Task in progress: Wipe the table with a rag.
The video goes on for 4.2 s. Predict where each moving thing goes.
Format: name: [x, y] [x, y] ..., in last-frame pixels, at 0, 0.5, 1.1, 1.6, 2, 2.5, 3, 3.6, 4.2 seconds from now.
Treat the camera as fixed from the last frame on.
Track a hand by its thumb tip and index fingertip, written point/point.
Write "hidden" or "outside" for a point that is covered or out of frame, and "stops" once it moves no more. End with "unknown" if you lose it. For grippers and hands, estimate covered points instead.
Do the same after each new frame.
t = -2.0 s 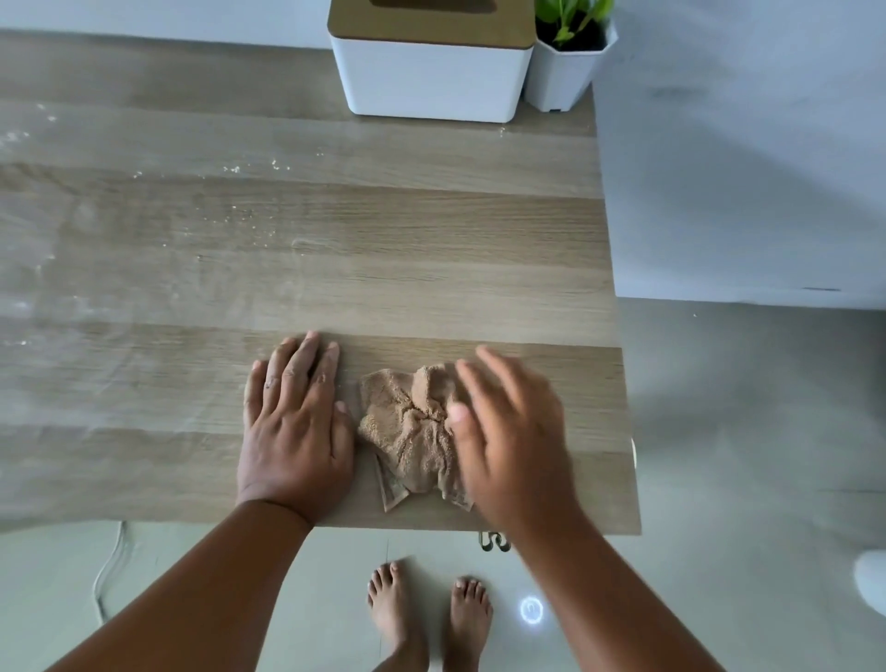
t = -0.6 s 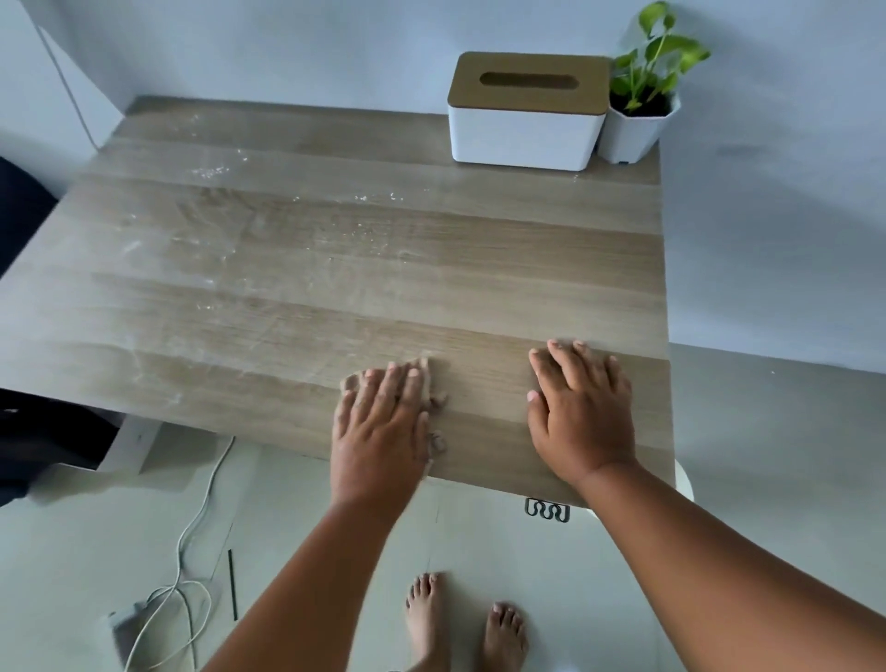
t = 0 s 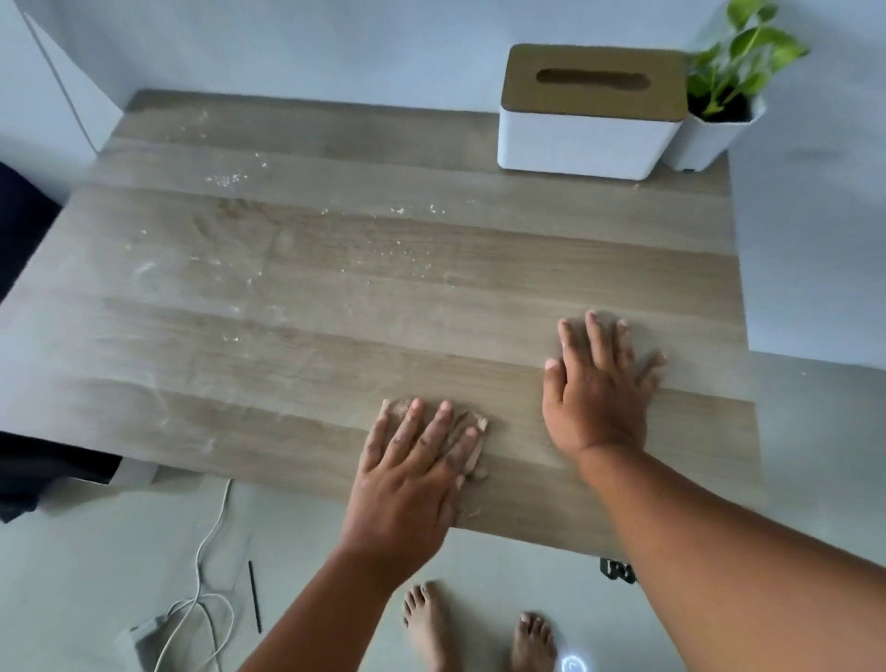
small beige rag: [428, 448] [478, 381] [457, 308] [406, 287] [434, 335] [459, 269] [406, 219] [405, 238] [405, 299]
left hand: [449, 475]/[462, 425] [510, 407]/[521, 365] [491, 320]/[496, 282] [432, 294]/[430, 260] [446, 352]/[469, 319] [485, 285]/[500, 249] [434, 223]/[431, 195] [430, 242]/[434, 212] [420, 311]/[441, 278]

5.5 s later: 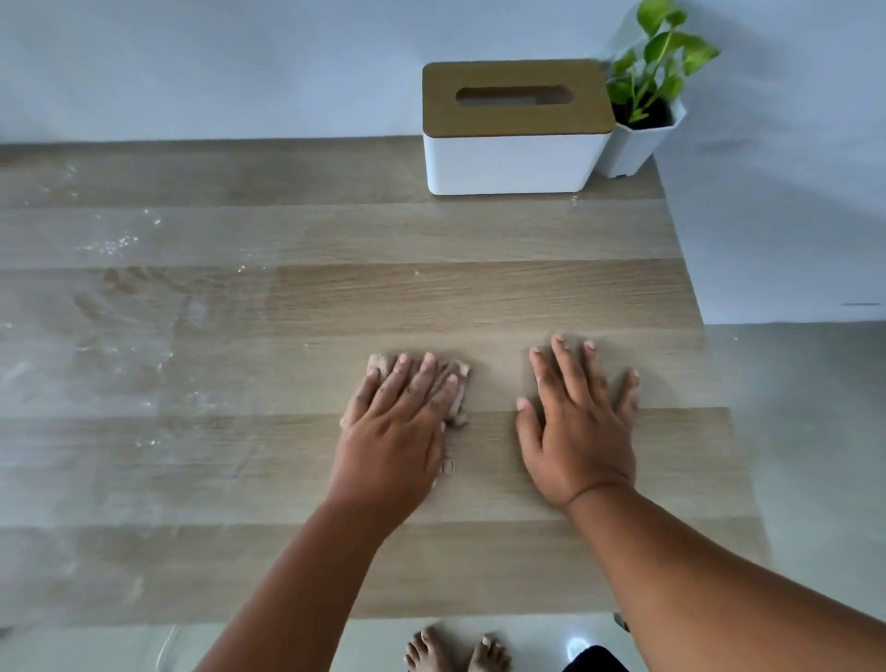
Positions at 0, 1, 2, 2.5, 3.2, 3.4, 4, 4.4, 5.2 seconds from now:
small beige rag: [407, 406] [407, 390] [424, 354] [350, 532] [112, 517] [258, 492] [177, 411] [220, 473] [202, 449]
left hand: [433, 428]/[446, 376] [440, 409]/[441, 356] [445, 374]/[469, 328] [385, 559]/[392, 489] [173, 511]/[153, 456] [302, 519]/[304, 451] [210, 417]/[209, 370] [235, 501]/[261, 444] [229, 467]/[240, 407]
right hand: [525, 401]/[539, 353] [525, 406]/[539, 356] [529, 410]/[539, 360] [498, 431]/[495, 401] [385, 413]/[426, 369] [390, 412]/[432, 369] stops

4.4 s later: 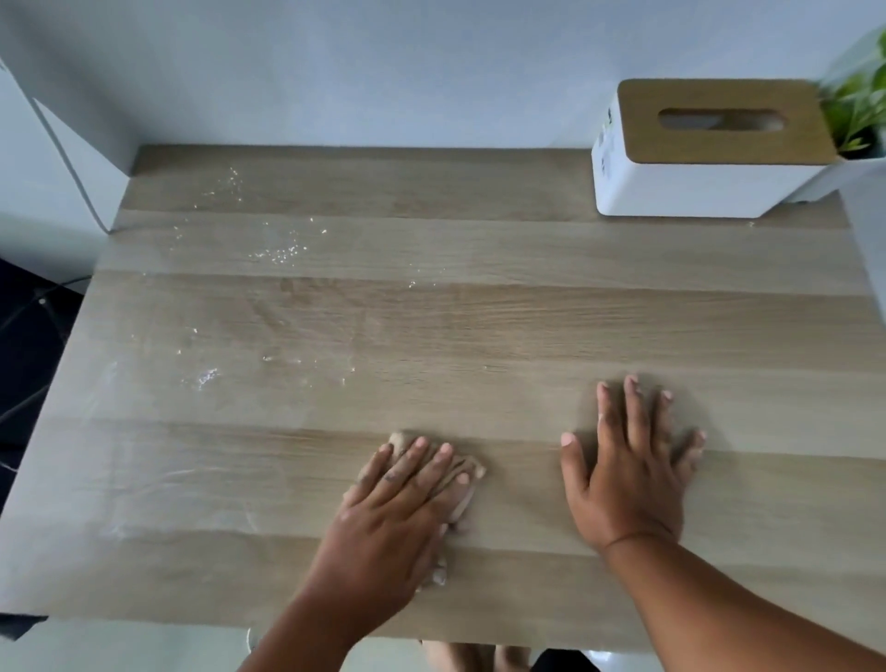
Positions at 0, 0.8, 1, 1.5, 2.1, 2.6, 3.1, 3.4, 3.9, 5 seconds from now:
small beige rag: [419, 493] [398, 467] [359, 372] [399, 402] [432, 310] [393, 247] [448, 318] [431, 183] [497, 304] [421, 195]
left hand: [434, 521]/[458, 467] [423, 486]/[430, 428] [389, 378]/[376, 334] [411, 422]/[431, 374] [457, 322]/[467, 276] [413, 252]/[411, 217] [473, 345]/[471, 301] [455, 200]/[448, 170] [516, 334]/[524, 291] [445, 205]/[440, 173]

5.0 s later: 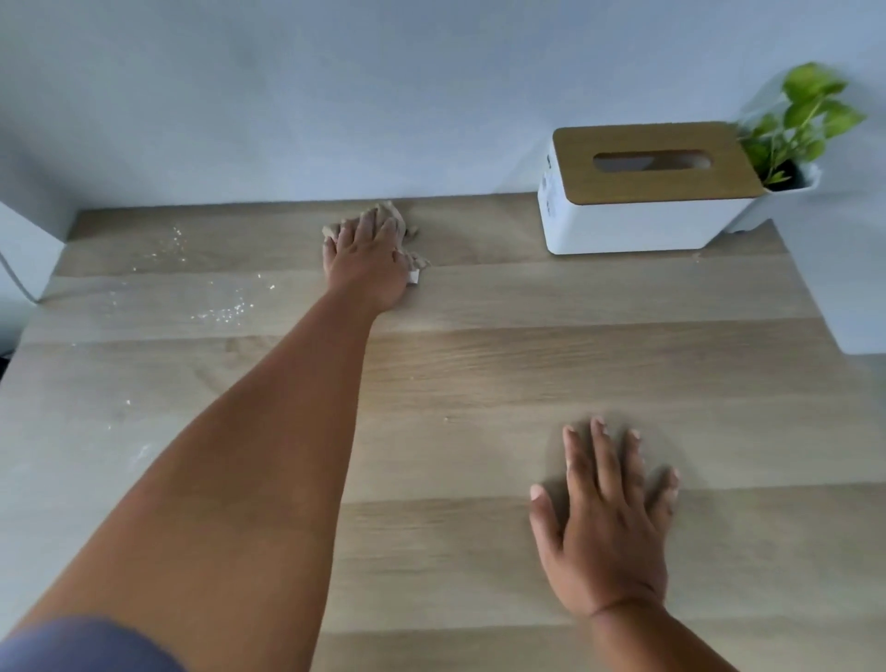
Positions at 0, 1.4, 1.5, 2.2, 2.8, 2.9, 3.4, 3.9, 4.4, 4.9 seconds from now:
small beige rag: [371, 245] [324, 659] [303, 669] [215, 567] [73, 621] [97, 581] outside [19, 604] outside outside
left hand: [396, 254]/[390, 223] outside/[361, 625] outside/[338, 636] [251, 577]/[258, 512] [107, 637]/[119, 568] [138, 593]/[134, 527] outside/[85, 622] [49, 618]/[67, 548] outside [7, 620]/[43, 548]
right hand: [539, 494]/[573, 437] [432, 584]/[437, 534] [403, 585]/[415, 533] [354, 532]/[394, 472] stops

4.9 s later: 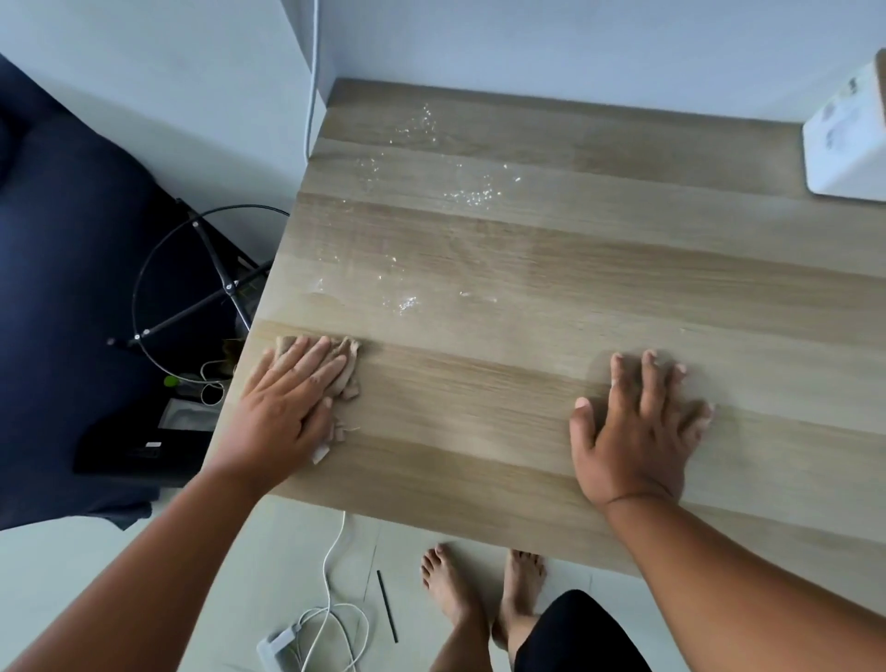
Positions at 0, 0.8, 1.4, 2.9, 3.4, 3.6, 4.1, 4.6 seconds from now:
small beige rag: [307, 389] [299, 370] [406, 355] [408, 300] [392, 328] [476, 302] [550, 340] [545, 322]
left hand: [325, 401]/[339, 358] [323, 386]/[330, 340] [423, 372]/[437, 324] [433, 315]/[428, 271] [427, 344]/[416, 301] [509, 321]/[503, 276] [526, 394]/[523, 328] [334, 352]/[322, 300]
right hand: [588, 406]/[625, 365] [586, 405]/[624, 364] [587, 405]/[624, 363] [587, 405]/[625, 361] [585, 404]/[623, 361] [587, 405]/[624, 362] [599, 412]/[620, 362] [504, 340]/[522, 306]

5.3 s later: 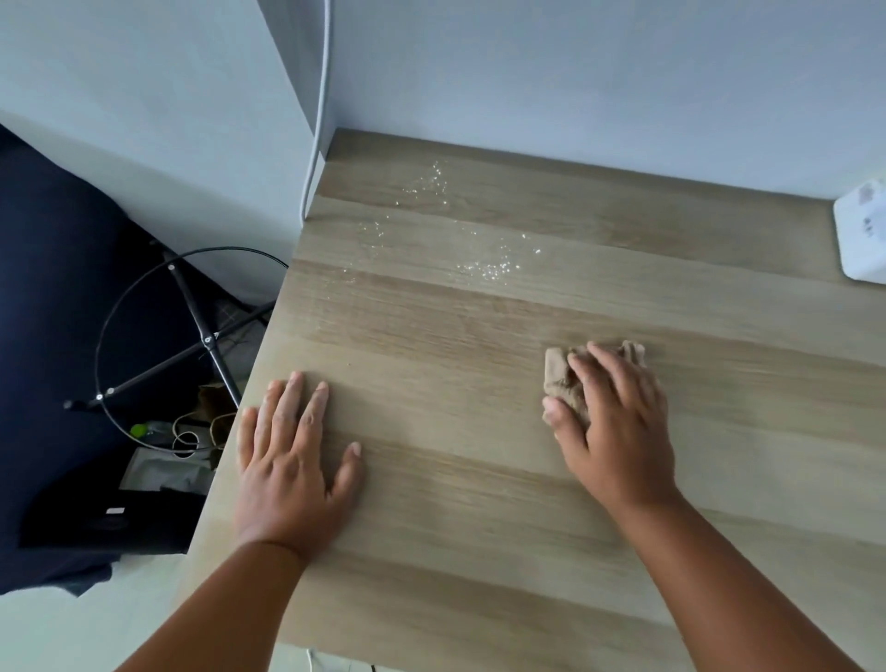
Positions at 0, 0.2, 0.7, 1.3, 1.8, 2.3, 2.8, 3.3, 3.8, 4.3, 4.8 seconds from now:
small beige rag: [597, 389] [576, 346] [631, 396] [548, 262] [595, 300] [545, 344] [454, 309] [482, 295] [423, 323] [331, 285] [432, 287]
right hand: [556, 399]/[579, 360] [526, 344]/[548, 314] [595, 409]/[601, 368] [509, 263]/[514, 230] [535, 305]/[565, 270] [498, 369]/[521, 317] [404, 330]/[418, 288] [427, 299]/[453, 267] [386, 346]/[387, 301] [288, 307]/[289, 271] [395, 294]/[398, 262]

